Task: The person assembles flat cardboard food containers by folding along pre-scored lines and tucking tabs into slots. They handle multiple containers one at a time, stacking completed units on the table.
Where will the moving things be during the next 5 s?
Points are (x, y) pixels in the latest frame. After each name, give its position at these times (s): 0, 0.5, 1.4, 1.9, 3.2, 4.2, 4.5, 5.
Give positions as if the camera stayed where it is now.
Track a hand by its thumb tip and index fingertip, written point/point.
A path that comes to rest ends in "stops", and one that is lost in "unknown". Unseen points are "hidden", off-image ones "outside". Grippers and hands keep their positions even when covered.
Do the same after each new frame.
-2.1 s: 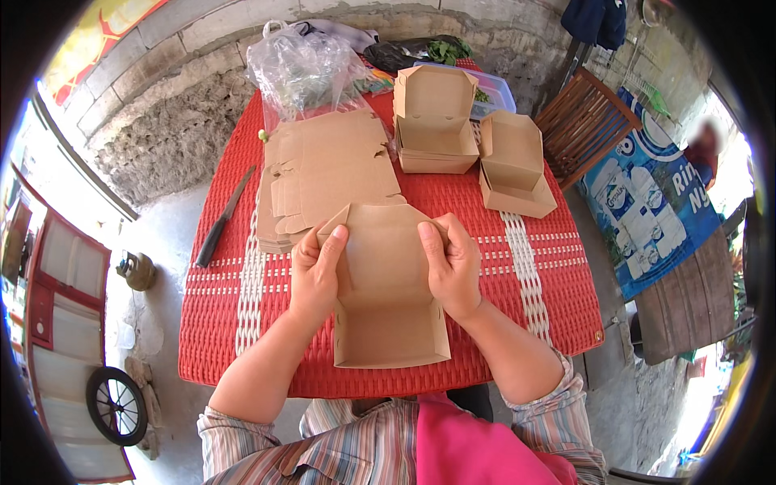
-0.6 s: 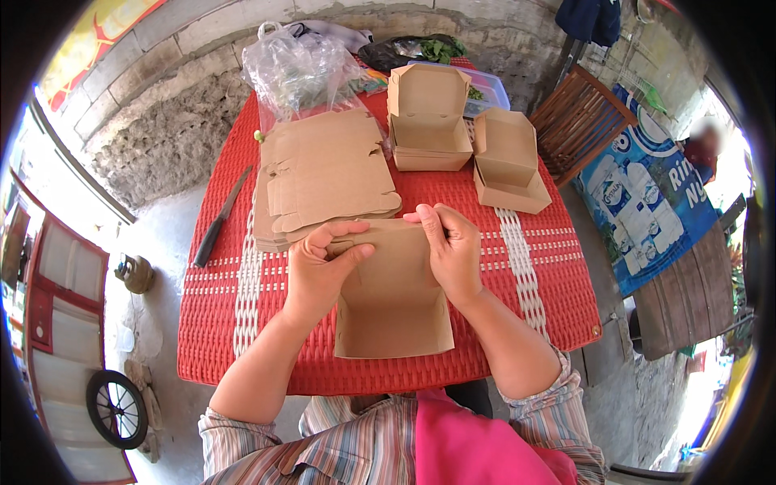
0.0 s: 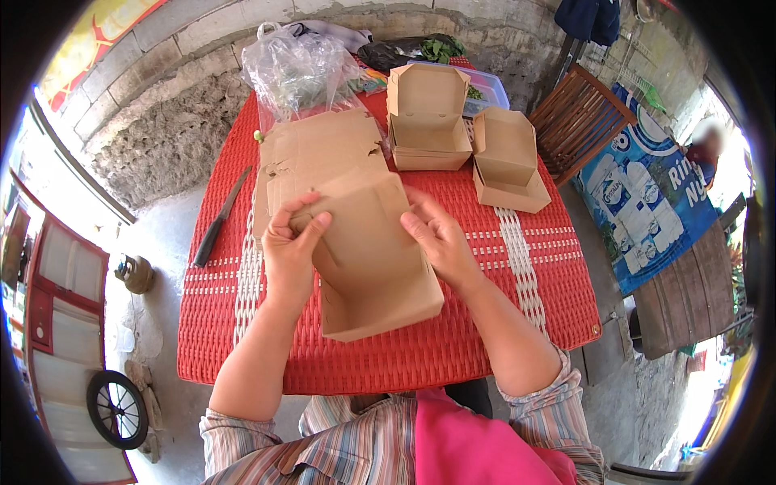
brown cardboard food box: (370, 257) (388, 219) (371, 238) (381, 246) (377, 270) (376, 213) (376, 222) (376, 255)
brown cardboard food box: (508, 164) (508, 164) (508, 164) (508, 164) (508, 164) (509, 159) (542, 143) (371, 196)
left hand: (330, 216)/(315, 189) (335, 217)/(350, 216) (321, 211)/(322, 191) (334, 225)/(340, 208) (353, 250)/(357, 243) (337, 227)/(336, 198) (342, 227)/(340, 211) (328, 221)/(344, 215)
right hand: (403, 214)/(394, 202) (431, 193)/(424, 190) (407, 227)/(399, 192) (419, 221)/(407, 207) (394, 247)/(392, 240) (491, 208)/(494, 191) (498, 177)/(497, 168) (373, 287)/(354, 278)

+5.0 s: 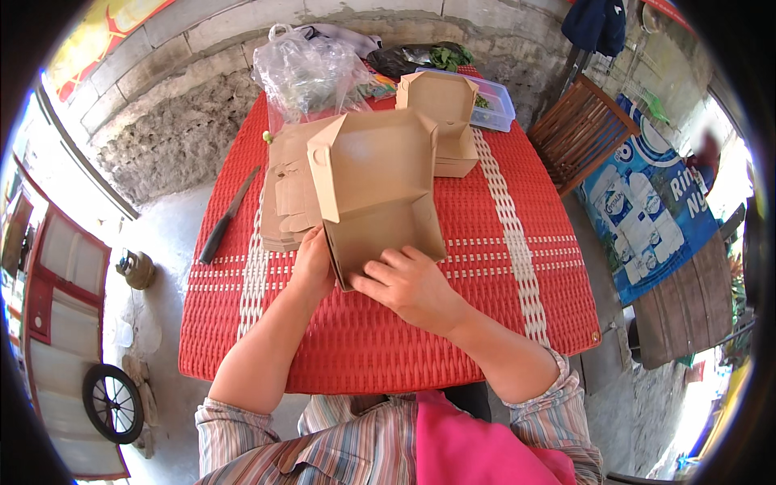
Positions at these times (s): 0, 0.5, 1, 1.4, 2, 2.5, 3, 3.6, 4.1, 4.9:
brown cardboard food box: (380, 259) (379, 290) (376, 298) (378, 297) (380, 296) (385, 299) hidden hidden hidden hidden
brown cardboard food box: (378, 200) (378, 213) (387, 221) (385, 225) (384, 227) (387, 235) (393, 235) (392, 205) (532, 159) (522, 161)
flat die-cut cardboard box blank: (295, 170) (295, 170) (295, 170) (295, 170) (295, 170) (295, 170) (295, 170) (295, 170) (295, 170) (340, 164)
left hand: (333, 223)/(348, 218) (328, 227)/(341, 218) (333, 226)/(343, 217) (335, 219)/(345, 211) (331, 210)/(348, 221) (351, 224)/(334, 203) (357, 229)/(348, 210) (337, 216)/(340, 196) (333, 223)/(322, 197) (334, 224)/(330, 210)
right hand: (377, 289)/(358, 280) (469, 199)/(466, 180) (432, 208)/(427, 194) (433, 207)/(431, 195) (423, 211)/(429, 211) (423, 215)/(433, 202) (373, 321)/(378, 306) (397, 292)/(374, 279) (513, 200)/(506, 193) (431, 219)/(424, 203)

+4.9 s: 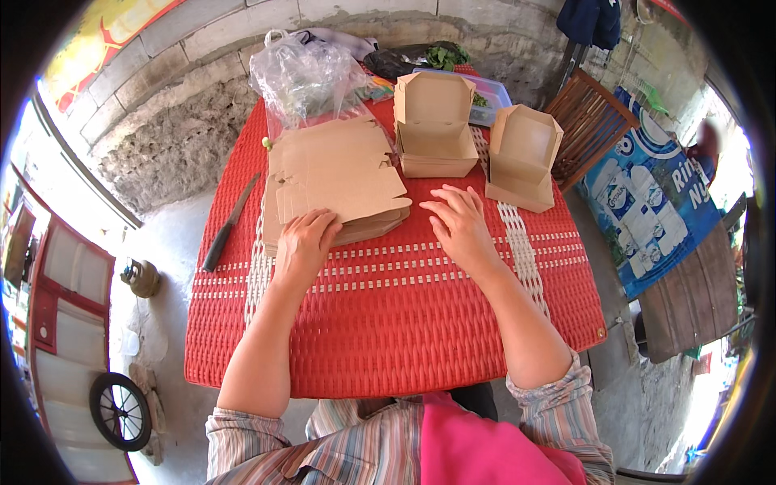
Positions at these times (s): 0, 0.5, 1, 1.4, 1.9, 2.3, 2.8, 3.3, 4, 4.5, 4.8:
flat die-cut cardboard box blank: (337, 170) (355, 184) (371, 221) (372, 226) (317, 241) (317, 244) (321, 257) (356, 309) (416, 348) (414, 327) (414, 326)
left hand: (335, 229)/(331, 215) (358, 269)/(373, 256) (367, 293)/(370, 290) (368, 287)/(365, 278) (369, 305)/(358, 296) (366, 305)/(350, 291) (341, 309)/(330, 286) (366, 364)/(367, 354) (382, 439)/(382, 413) (396, 361)/(361, 317) (398, 361)/(365, 304)
right hand: (432, 220)/(425, 204) (412, 245)/(401, 238) (404, 279)/(399, 275) (403, 271)/(399, 264) (387, 318)/(379, 304) (398, 311)/(394, 304) (439, 285)/(429, 279) (487, 319)/(456, 285) (488, 389)/(472, 377) (483, 344)/(496, 313) (476, 340)/(504, 293)

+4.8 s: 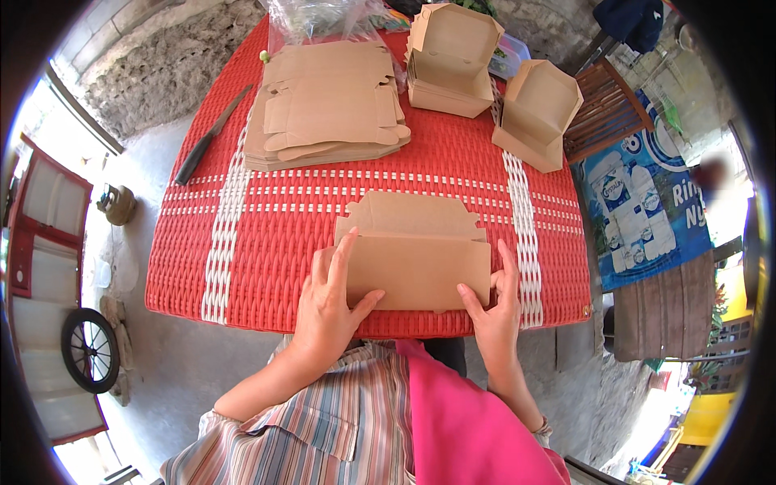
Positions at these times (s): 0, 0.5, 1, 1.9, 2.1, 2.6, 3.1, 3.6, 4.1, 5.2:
flat die-cut cardboard box blank: (413, 252) (416, 248) (408, 272) (410, 243) (411, 240) (406, 240) (405, 242) (406, 241) (413, 252) (411, 318)
left hand: (376, 299)/(348, 230) (368, 287)/(360, 249) (348, 340)/(373, 320) (370, 296)/(359, 225) (363, 287)/(382, 240) (397, 330)/(403, 290) (377, 331)/(388, 293) (338, 326)/(353, 291) (332, 311)/(317, 252) (343, 353)/(367, 347)
right hand: (461, 289)/(499, 245) (464, 300)/(494, 249) (461, 332)/(454, 314) (449, 294)/(498, 235) (450, 293)/(498, 236) (419, 321)/(418, 293) (428, 310)/(428, 294) (468, 301)/(468, 289) (456, 315)/(460, 305) (461, 346)/(449, 328)

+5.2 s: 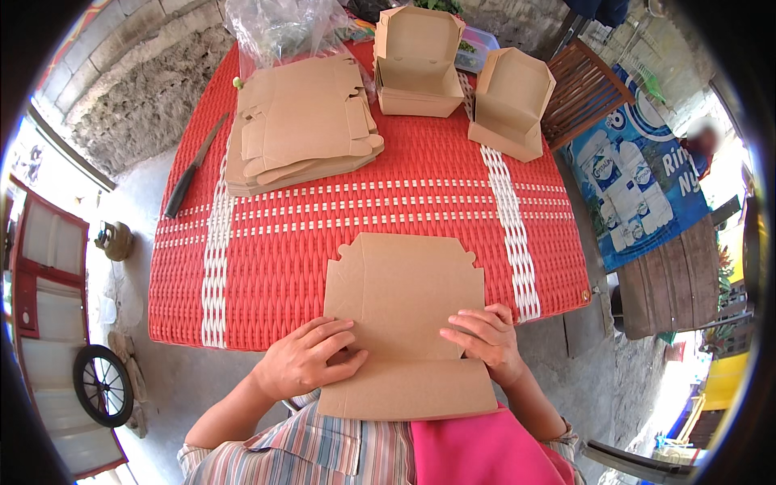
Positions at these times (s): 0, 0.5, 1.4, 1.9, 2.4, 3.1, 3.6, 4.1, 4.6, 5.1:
flat die-cut cardboard box blank: (405, 325) (405, 321) (412, 260) (408, 263) (407, 261) (405, 272) (395, 331) (389, 304) (394, 262) (379, 226)
left hand: (342, 366)/(364, 357) (343, 364)/(358, 353) (367, 293)/(365, 255) (385, 346)/(391, 314) (347, 340)/(355, 314) (326, 307)/(326, 280) (307, 400)/(336, 393) (307, 374)/(327, 344) (328, 315)/(328, 292) (338, 275)/(296, 222)
right hand: (459, 347)/(444, 330) (454, 342)/(449, 326) (427, 341)/(433, 316) (403, 347)/(403, 314) (453, 328)/(450, 312) (461, 319)/(471, 308) (460, 349)/(457, 325) (444, 350)/(437, 325) (442, 320)/(442, 281) (433, 260)/(460, 205)

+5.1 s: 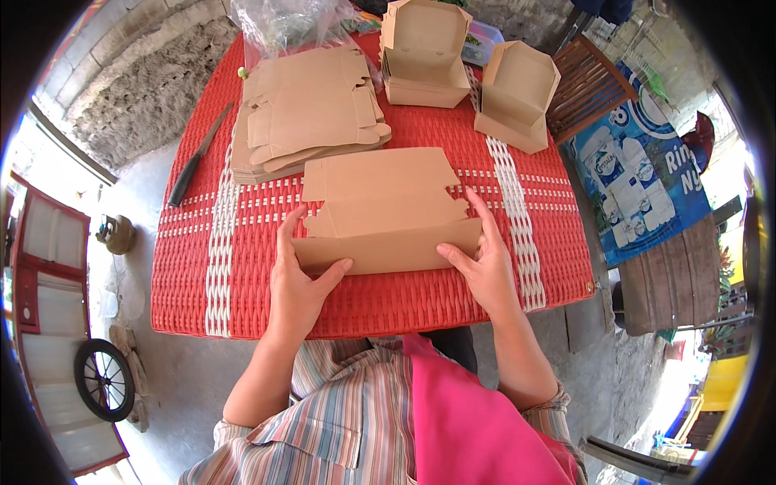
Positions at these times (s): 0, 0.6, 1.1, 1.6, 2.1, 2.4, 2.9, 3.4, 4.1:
flat die-cut cardboard box blank: (386, 213) (380, 222) (382, 221) (382, 223) (484, 196) (334, 264) stops
left hand: (345, 263)/(302, 210) (370, 309)/(380, 277) (381, 327)/(382, 291) (330, 332)/(334, 299) (319, 328)/(315, 296) (384, 360)/(404, 347) (366, 343)/(371, 306) (369, 335)/(362, 314) (372, 337)/(399, 305)
right hand: (439, 249)/(466, 194) (435, 268)/(436, 227) (410, 311)/(402, 290) (461, 287)/(462, 269) (515, 275)/(516, 270) (408, 331)/(396, 318) (426, 331)/(425, 297) (430, 322)/(427, 309) (428, 323)/(418, 303)

